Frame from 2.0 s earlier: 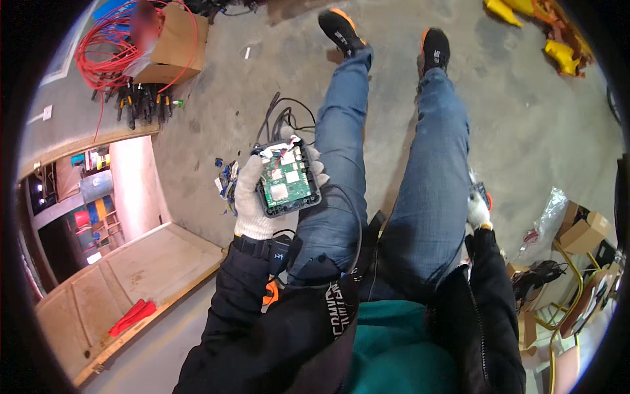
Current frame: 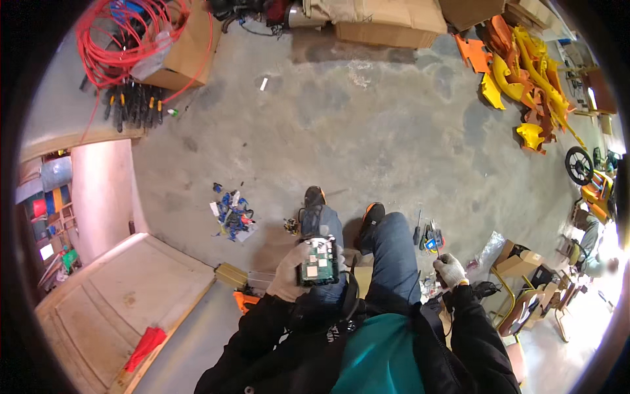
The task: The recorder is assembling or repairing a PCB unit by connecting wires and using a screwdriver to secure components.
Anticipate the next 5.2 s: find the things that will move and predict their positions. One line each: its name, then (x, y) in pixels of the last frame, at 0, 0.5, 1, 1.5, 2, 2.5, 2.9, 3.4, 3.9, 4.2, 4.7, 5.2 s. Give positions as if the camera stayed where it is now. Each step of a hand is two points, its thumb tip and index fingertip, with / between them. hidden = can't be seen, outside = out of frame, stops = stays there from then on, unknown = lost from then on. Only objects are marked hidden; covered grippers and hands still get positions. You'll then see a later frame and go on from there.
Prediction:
open black PCB unit with green board and cables: (319, 261) (313, 309) hidden hidden hidden hidden hidden hidden hidden hidden (605, 274) hidden
long screwdriver with red and black handle: (440, 260) (470, 292) (554, 309) hidden hidden hidden hidden hidden hidden hidden hidden hidden
left hand: (307, 246)/(332, 232) (272, 261)/(377, 191) unknown
right hand: (436, 263)/(438, 263) (466, 296)/(464, 293) (549, 309)/(549, 306) unknown

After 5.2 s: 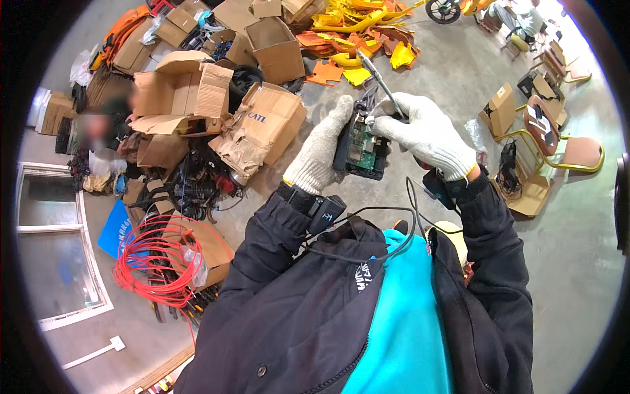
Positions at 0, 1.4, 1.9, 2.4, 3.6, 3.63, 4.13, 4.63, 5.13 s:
open black PCB unit with green board and cables: (363, 146) (295, 173) (293, 245) (291, 260) (300, 252) stops
long screwdriver with red and black handle: (398, 107) (307, 129) (294, 200) (291, 220) (290, 221) (290, 221) (295, 219) (298, 218) (301, 217)
left hand: (343, 99)/(376, 115) (257, 146)/(289, 137) (262, 235)/(286, 218) (260, 253)/(276, 238) (268, 240)/(284, 229) (269, 241)/(284, 229) (273, 240)/(293, 228) (278, 238)/(295, 223) (271, 238)/(296, 226)
right hand: (381, 123)/(380, 119) (299, 153)/(299, 146) (291, 223)/(290, 219) (291, 241)/(288, 232) (296, 233)/(293, 224) (297, 233)/(294, 223) (302, 230)/(297, 220) unknown

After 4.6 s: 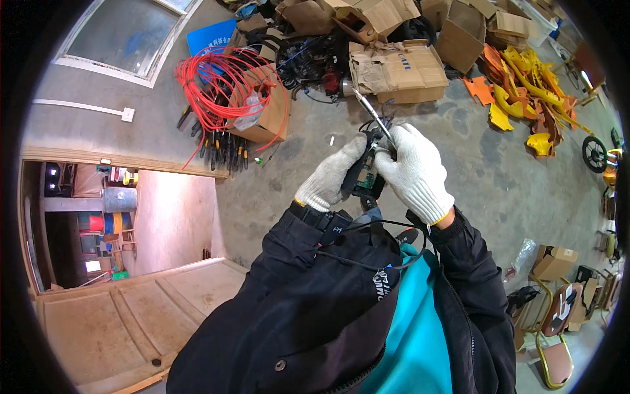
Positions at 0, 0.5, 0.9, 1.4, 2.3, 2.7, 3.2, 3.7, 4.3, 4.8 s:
open black PCB unit with green board and cables: (364, 167) (367, 166) (370, 172) (371, 167) (380, 162) (384, 165) (387, 165) stops
long screwdriver with red and black handle: (389, 139) (393, 140) (400, 139) (403, 143) (414, 142) stops
left hand: (359, 136)/(378, 142) (355, 131)/(378, 145) (366, 135)/(389, 147) (366, 129)/(390, 140) (365, 119)/(387, 131) (375, 119)/(396, 131) (376, 122)/(399, 133) (378, 121)/(400, 131) (377, 123)/(398, 131) (381, 125)/(402, 135)

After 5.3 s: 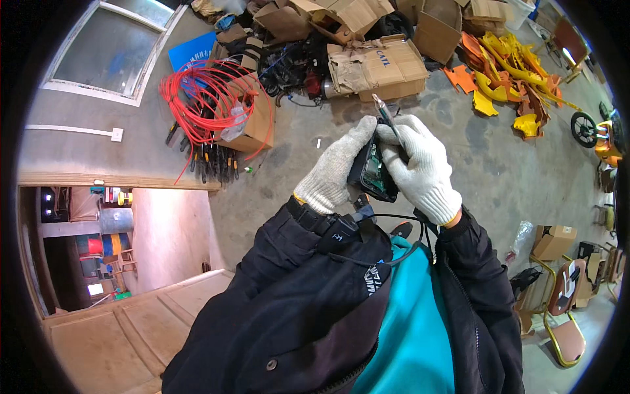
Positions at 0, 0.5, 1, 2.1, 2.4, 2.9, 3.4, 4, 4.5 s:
open black PCB unit with green board and cables: (373, 164) (376, 153) (387, 158) (388, 158) (389, 160) (393, 158) (390, 158) (391, 161) (400, 162)
long screwdriver with red and black handle: (400, 140) (451, 135) (437, 144) (440, 146) (441, 149) (448, 147) (448, 145) (447, 146) (455, 149)
left hand: (359, 117)/(385, 128) (347, 114)/(388, 130) (362, 123)/(378, 122) (381, 142)/(373, 121) (377, 142)/(368, 122) (386, 138)/(384, 122) (382, 138)/(384, 122) (380, 136)/(382, 125) (397, 147)/(390, 107)
right hand: (388, 148)/(384, 133) (431, 129)/(427, 128) (419, 139)/(410, 134) (412, 157)/(410, 134) (413, 157)/(411, 131) (421, 152)/(417, 131) (419, 155)/(416, 132) (420, 153)/(414, 133) (431, 151)/(424, 135)

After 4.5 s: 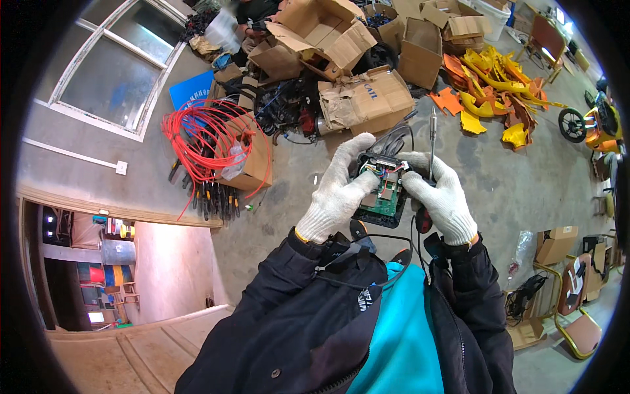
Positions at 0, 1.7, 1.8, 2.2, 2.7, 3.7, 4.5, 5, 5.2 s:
open black PCB unit with green board and cables: (381, 190) (346, 148) (343, 145) (339, 146) (337, 155) (350, 161) (355, 158) stops
long screwdriver with red and black handle: (431, 171) (407, 133) (411, 131) (395, 134) (372, 144) (404, 128) (414, 140) (403, 146) (399, 147)
left hand: (377, 176)/(369, 141) (330, 117)/(360, 124) (329, 115)/(360, 122) (324, 115)/(355, 123) (326, 123)/(354, 131) (337, 125)/(367, 139) (343, 125)/(371, 137) (350, 130)/(371, 142) (354, 132)/(374, 144)
right hand: (407, 176)/(402, 163) (384, 131)/(385, 127) (388, 129)/(390, 126) (379, 136)/(380, 116) (356, 145)/(356, 124) (378, 130)/(383, 134) (389, 148)/(390, 136) (386, 153)/(388, 142) (384, 156)/(387, 143)

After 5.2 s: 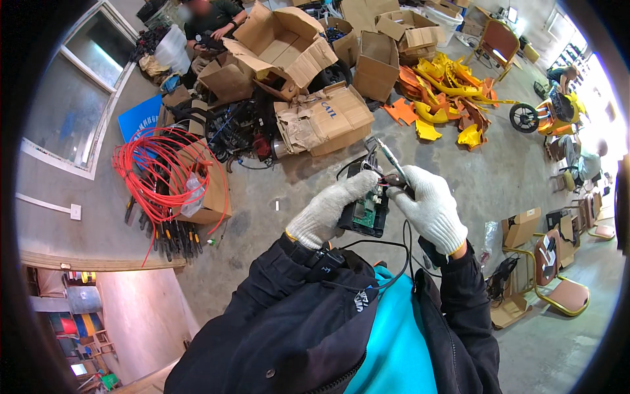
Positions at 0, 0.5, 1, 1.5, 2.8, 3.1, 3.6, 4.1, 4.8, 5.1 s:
left hand: (364, 172)/(378, 180) (371, 176)/(381, 183) (368, 176)/(376, 184) (367, 179)/(379, 187) (375, 181)/(383, 186) (376, 182)/(384, 188) stops
right hand: (394, 193)/(394, 180) (395, 195)/(398, 183) (395, 194)/(398, 184) (393, 197)/(394, 186) (393, 198)/(393, 185) (392, 199)/(394, 187) (395, 201)/(396, 190) stops

